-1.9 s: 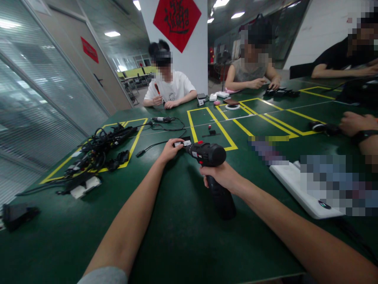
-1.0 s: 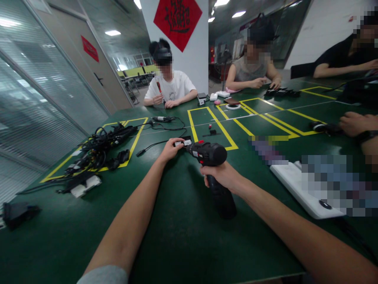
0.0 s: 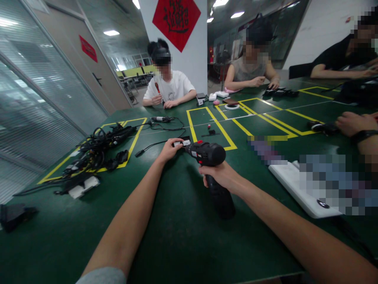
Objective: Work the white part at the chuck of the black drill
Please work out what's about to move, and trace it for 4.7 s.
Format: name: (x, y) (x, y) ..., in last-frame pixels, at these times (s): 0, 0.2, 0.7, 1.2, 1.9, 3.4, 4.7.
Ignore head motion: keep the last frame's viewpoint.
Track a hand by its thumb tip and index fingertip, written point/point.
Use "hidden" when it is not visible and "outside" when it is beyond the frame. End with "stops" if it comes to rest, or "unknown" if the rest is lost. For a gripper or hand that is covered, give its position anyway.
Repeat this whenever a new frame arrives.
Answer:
black cordless drill: (212, 169) (212, 169) (213, 169) (201, 176) (196, 186) (205, 196) (205, 196)
small white plastic part: (184, 144) (184, 144) (184, 143) (182, 144) (184, 143) (183, 132) (189, 139)
left hand: (182, 145)/(183, 141) (182, 145)/(184, 141) (181, 145)/(183, 141) (182, 147)/(182, 138) (185, 149)/(185, 141) (183, 148)/(176, 141) (96, 198)/(83, 173)
right hand: (199, 173)/(200, 171) (199, 173)/(200, 171) (200, 173)/(200, 170) (205, 186)/(203, 166) (203, 205)/(202, 170) (193, 136)/(191, 134) (196, 141)/(194, 139)

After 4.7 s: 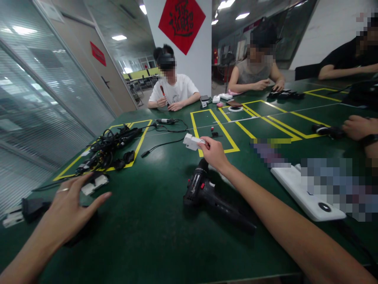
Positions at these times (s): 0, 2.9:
small white plastic part: (193, 142) (66, 224)
left hand: (107, 195)/(95, 172) (148, 185)/(143, 167)
right hand: (199, 144)/(198, 142) (182, 166)/(176, 158)

